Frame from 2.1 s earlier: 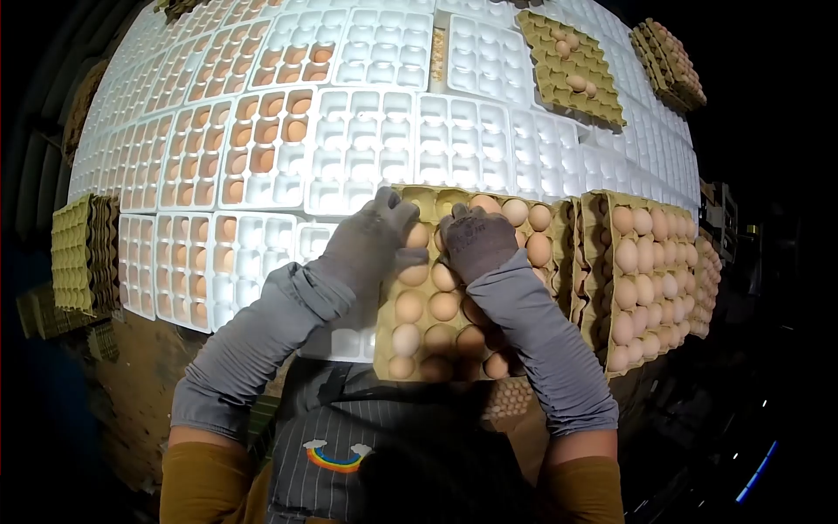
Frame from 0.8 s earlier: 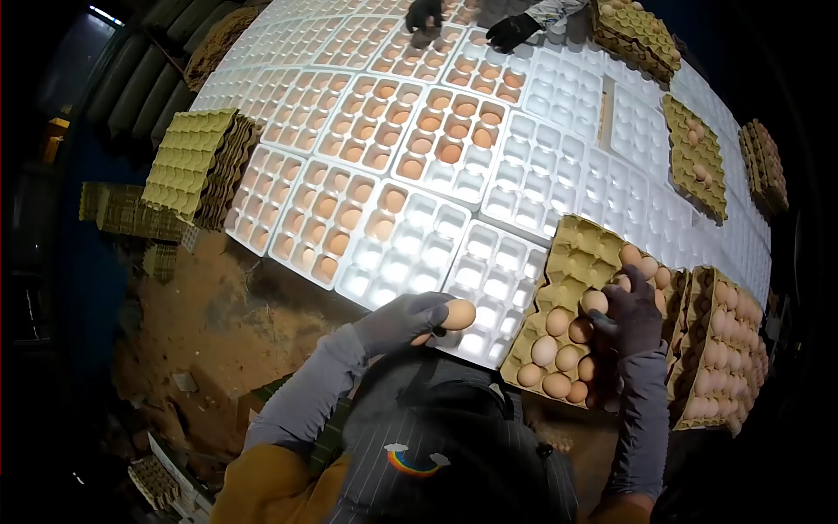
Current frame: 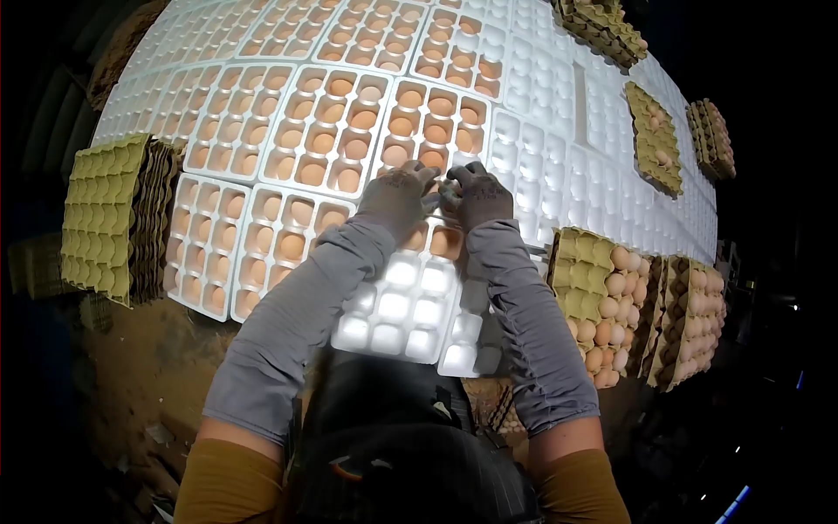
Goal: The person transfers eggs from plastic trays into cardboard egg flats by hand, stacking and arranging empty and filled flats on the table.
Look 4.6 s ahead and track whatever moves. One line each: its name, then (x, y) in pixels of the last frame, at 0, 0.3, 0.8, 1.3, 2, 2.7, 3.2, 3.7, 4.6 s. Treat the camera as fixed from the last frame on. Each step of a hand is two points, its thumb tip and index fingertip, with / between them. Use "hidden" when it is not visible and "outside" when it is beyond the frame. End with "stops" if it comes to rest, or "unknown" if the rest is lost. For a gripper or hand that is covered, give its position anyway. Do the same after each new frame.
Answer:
handful of brown eggs: (461, 187) (464, 160) (461, 186) stops
handful of brown eggs: (558, 356) (558, 356) (558, 356) (559, 352) (545, 361) (534, 381) (349, 291) (361, 302) hidden
handful of brown eggs: hidden hidden hidden (598, 354) (568, 358) (607, 373) (450, 271) (431, 292) (431, 292)
left hand: (435, 195)/(434, 170) (404, 241)/(406, 204) (530, 310)/(543, 292) (580, 339)/(591, 322) (563, 373)/(562, 347) (560, 410)/(554, 383) (368, 306)/(366, 287) (370, 329)/(372, 304) (646, 268)/(646, 249)
right hand: (448, 190)/(451, 170) (455, 159)/(447, 131) (580, 357)/(585, 349) (613, 360)/(613, 346) (571, 381)/(576, 370) (629, 368)/(607, 367) (446, 303)/(449, 280) (402, 349)/(395, 331) (638, 266)/(643, 251)

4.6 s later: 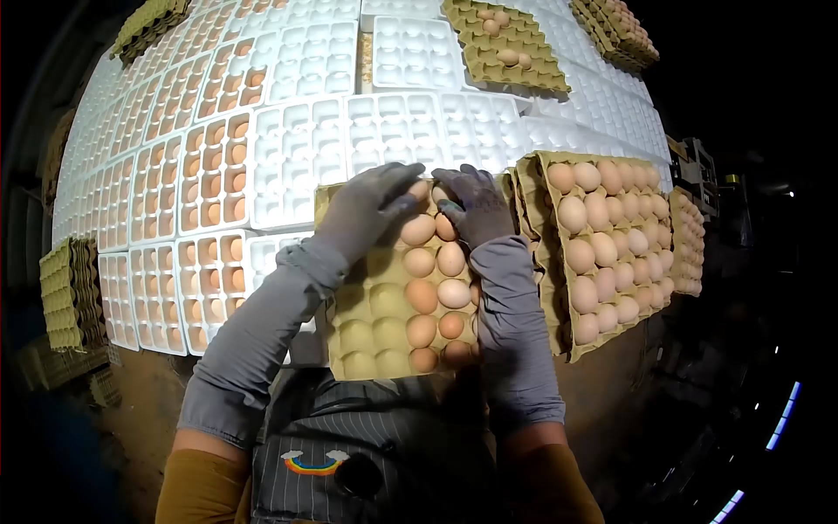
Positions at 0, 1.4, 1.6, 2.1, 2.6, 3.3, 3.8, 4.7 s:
green cardboard egg flat: (409, 275) (409, 275) (409, 275) (409, 275) (409, 275) (409, 275) (415, 270) (156, 276)
handful of brown eggs: (416, 210) (359, 251) (316, 321) (196, 339) (219, 338) (219, 338) (219, 338) hidden
handful of brown eggs: (452, 200) (490, 228) (493, 220) (401, 263) (307, 347) (302, 316) stops
left hand: (416, 195)/(415, 168) (334, 229)/(380, 235) (298, 321)/(327, 312) (206, 360)/(189, 336) (268, 362)/(269, 340) (265, 324)/(242, 289) (335, 319)/(336, 286) (112, 303)/(118, 296)
right hand: (445, 195)/(442, 172) (461, 238)/(496, 217) (463, 236)/(497, 215) (367, 287)/(384, 263) (289, 355)/(288, 333) (432, 326)/(454, 297) (500, 277)/(510, 258) (182, 286)/(199, 252)

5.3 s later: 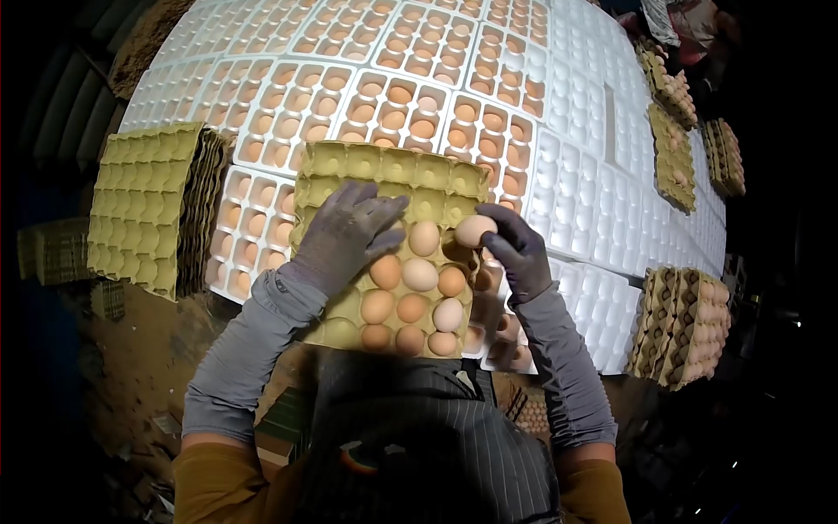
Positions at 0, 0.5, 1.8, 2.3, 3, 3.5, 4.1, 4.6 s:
handful of brown eggs: (382, 249) (378, 265) (465, 317) (462, 289) (496, 265) hidden hidden hidden
handful of brown eggs: (474, 232) (436, 243) (590, 330) (555, 343) (557, 333) hidden hidden hidden
handful of brown eggs: (377, 320) (377, 320) (377, 320) (377, 320) (377, 320) (378, 318) (371, 332) (401, 291)
handful of brown and pale eggs: (445, 327) (445, 327) (445, 327) (445, 327) (445, 327) (446, 323) (483, 293) (478, 348)
left hand: (391, 225)/(398, 196) (390, 287)/(386, 245) (532, 360)/(526, 331) (514, 308)/(522, 287) (570, 283)/(581, 258) (386, 324)/(393, 293) (382, 355)/(376, 325) (401, 315)/(404, 288)
right hand: (483, 239)/(481, 217) (427, 253)/(432, 231) (601, 340)/(601, 324) (561, 360)/(557, 350) (570, 305)/(574, 286) (455, 329)/(451, 308) (494, 301)/(482, 280) (474, 356)/(466, 325)

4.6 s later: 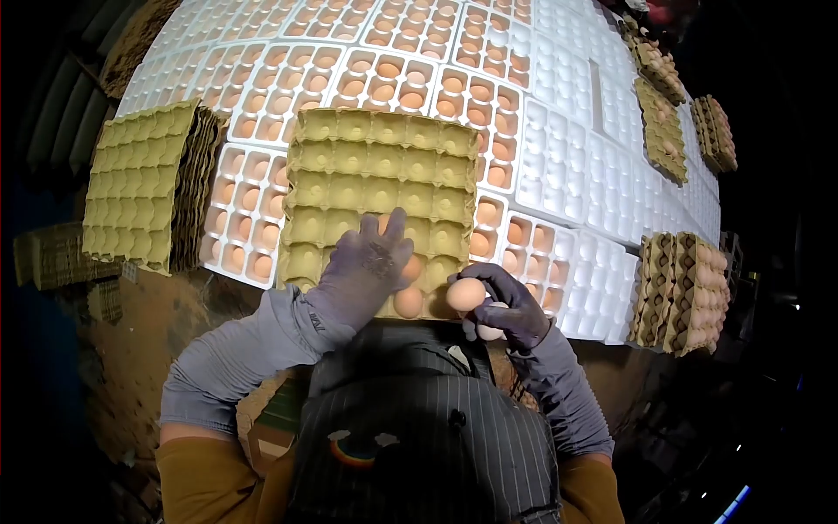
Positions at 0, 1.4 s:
handful of brown eggs: (395, 252) (543, 179)
handful of brown and pale eggs: (477, 305) (579, 208)
left hand: (397, 273)/(399, 244) (559, 198)/(563, 183)
right hand: (473, 307)/(463, 278) (582, 214)/(584, 202)

